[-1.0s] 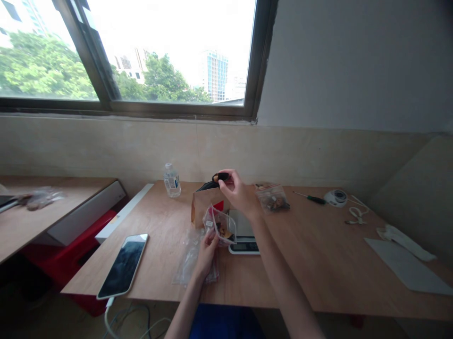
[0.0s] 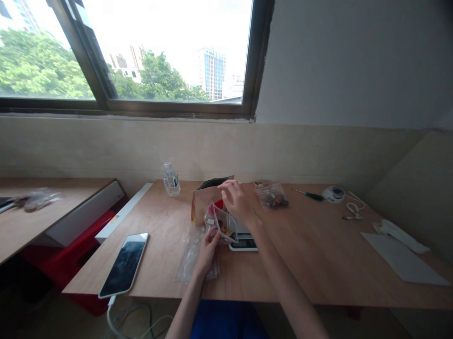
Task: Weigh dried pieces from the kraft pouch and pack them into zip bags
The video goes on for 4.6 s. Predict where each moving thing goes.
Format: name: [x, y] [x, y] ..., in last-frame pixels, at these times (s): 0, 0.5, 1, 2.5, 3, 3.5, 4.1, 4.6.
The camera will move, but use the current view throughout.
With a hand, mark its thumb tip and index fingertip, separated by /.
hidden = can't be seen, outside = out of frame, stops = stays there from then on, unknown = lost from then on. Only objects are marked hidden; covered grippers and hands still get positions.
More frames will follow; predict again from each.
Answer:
handful of brown dried pieces: [224, 228] [227, 228] [232, 221] [215, 171] [213, 183] [211, 188] hidden hidden
left hand: [220, 231]/[222, 224] [221, 234]/[220, 225] [222, 234]/[220, 224] [218, 232]/[214, 235] [218, 232]/[215, 235] [219, 232]/[215, 235] [216, 230]/[217, 227] [221, 241]/[222, 223]
right hand: [224, 193]/[218, 191] [222, 233]/[219, 229] [224, 223]/[224, 219] [210, 171]/[209, 169] [209, 184]/[207, 181] [204, 186]/[207, 193] [235, 189]/[229, 193] [241, 225]/[237, 225]

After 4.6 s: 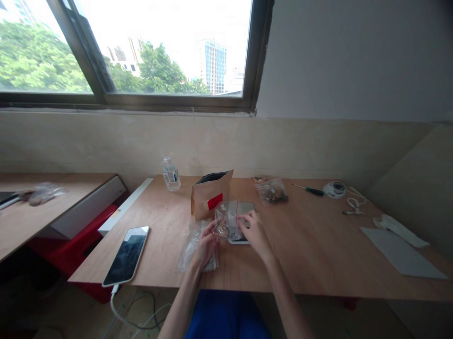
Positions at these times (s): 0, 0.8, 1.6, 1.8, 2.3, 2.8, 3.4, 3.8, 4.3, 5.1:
clear zip bag with red seal: [226, 222] [228, 220] [202, 244] [203, 244] [203, 244] [210, 230] [209, 239] [207, 241] [203, 244] hidden
clear zip bag with red seal: [272, 191] [272, 191] [272, 191] [272, 191] [272, 191] [272, 191] [272, 191] [272, 191] [271, 190] [258, 252]
left hand: [219, 234]/[221, 218] [217, 230]/[216, 226] [192, 255]/[191, 239] [193, 254]/[193, 239] [194, 251]/[195, 239] [197, 249]/[195, 243] [195, 222]/[199, 227] [205, 227]/[194, 217] [210, 238]/[206, 229] [247, 246]/[248, 253]
right hand: [239, 220]/[236, 219] [235, 223]/[234, 220] [213, 175]/[207, 176] [212, 179]/[208, 176] [214, 179]/[210, 179] [218, 214]/[215, 218] [223, 222]/[217, 222] [217, 224]/[212, 225] [264, 205]/[263, 201] [274, 229]/[269, 230]

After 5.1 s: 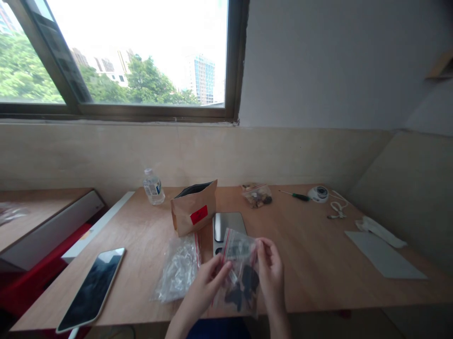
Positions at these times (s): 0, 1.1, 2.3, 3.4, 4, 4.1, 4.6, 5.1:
clear zip bag with red seal: [239, 273] [222, 269] [209, 228] [199, 230] [202, 227] stops
handful of dark dried pieces: hidden hidden hidden [209, 227] [212, 210] [212, 203] [195, 184] hidden
left hand: [232, 264]/[234, 271] [233, 265]/[232, 277] [216, 238]/[216, 223] [209, 238]/[210, 237] [207, 233]/[208, 227] stops
right hand: [260, 242]/[255, 243] [234, 272]/[225, 260] [223, 213]/[221, 209] [207, 239]/[201, 235] [208, 217]/[205, 210] [209, 211]/[206, 202] [194, 187]/[189, 182] [196, 193]/[190, 180]

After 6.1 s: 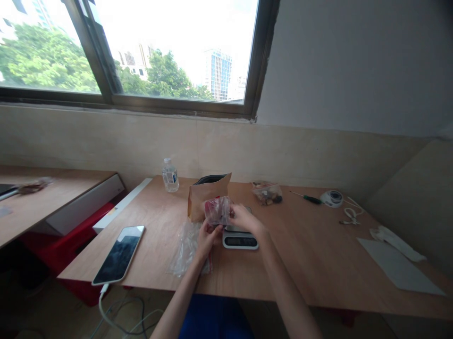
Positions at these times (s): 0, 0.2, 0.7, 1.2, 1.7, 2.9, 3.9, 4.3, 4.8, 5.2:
clear zip bag with red seal: [217, 211] [219, 210] [216, 209] [217, 208] [218, 210] [217, 213] [217, 210] [229, 218] [240, 223] [221, 237]
handful of brown dried pieces: [229, 213] [233, 213] [233, 208] [226, 169] [218, 176] hidden hidden hidden hidden hidden
left hand: [221, 225]/[218, 218] [222, 226]/[220, 218] [218, 224]/[218, 218] [219, 223]/[218, 219] [219, 224]/[219, 218] [217, 224]/[218, 225] [214, 221]/[218, 226] [221, 227]/[223, 230] [231, 219]/[234, 215] [212, 225]/[211, 227]
right hand: [228, 218]/[223, 214] [229, 220]/[224, 216] [230, 215]/[226, 207] [228, 174]/[229, 165] [220, 180]/[213, 169] unknown

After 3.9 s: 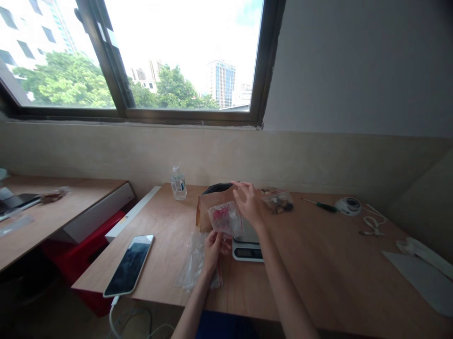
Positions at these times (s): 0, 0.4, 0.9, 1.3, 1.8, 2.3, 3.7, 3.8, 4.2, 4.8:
clear zip bag with red seal: [226, 219] [239, 227] [250, 233] [231, 249] [204, 261] hidden hidden hidden hidden hidden
clear zip bag with red seal: [279, 202] [279, 202] [279, 202] [279, 202] [279, 202] [278, 202] [267, 288] [263, 283] [262, 276] [256, 268]
left hand: [223, 231]/[227, 236] [230, 238]/[232, 240] [241, 230]/[244, 225] [221, 236]/[220, 238] [192, 240]/[181, 232] [216, 262]/[210, 244] [251, 266]/[245, 273] [248, 257]/[242, 258] [249, 254]/[247, 261] [249, 253]/[249, 263]
right hand: [236, 192]/[231, 186] [245, 215]/[247, 215] [264, 215]/[264, 217] [243, 225]/[242, 229] [271, 215]/[266, 208] [276, 214]/[274, 213] [276, 259]/[279, 256] [257, 263]/[257, 257] [252, 262]/[248, 257] [252, 258]/[250, 261]

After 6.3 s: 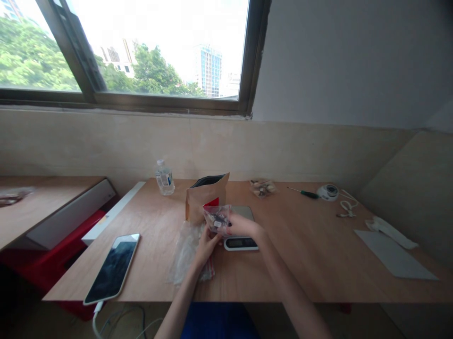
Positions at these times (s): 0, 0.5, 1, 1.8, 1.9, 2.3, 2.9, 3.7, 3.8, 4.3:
handful of dark dried pieces: [222, 221] [216, 223] [224, 216] [230, 184] [224, 178] [212, 184] [211, 179] [219, 173] [220, 166] [207, 174]
right hand: [222, 229]/[214, 220] [211, 233]/[207, 217] [215, 220]/[216, 207] [224, 188]/[224, 179] [219, 182]/[218, 171] [211, 186]/[202, 179] [212, 179]/[204, 174] [208, 178]/[211, 164] [217, 168]/[213, 161] [205, 169]/[199, 169]

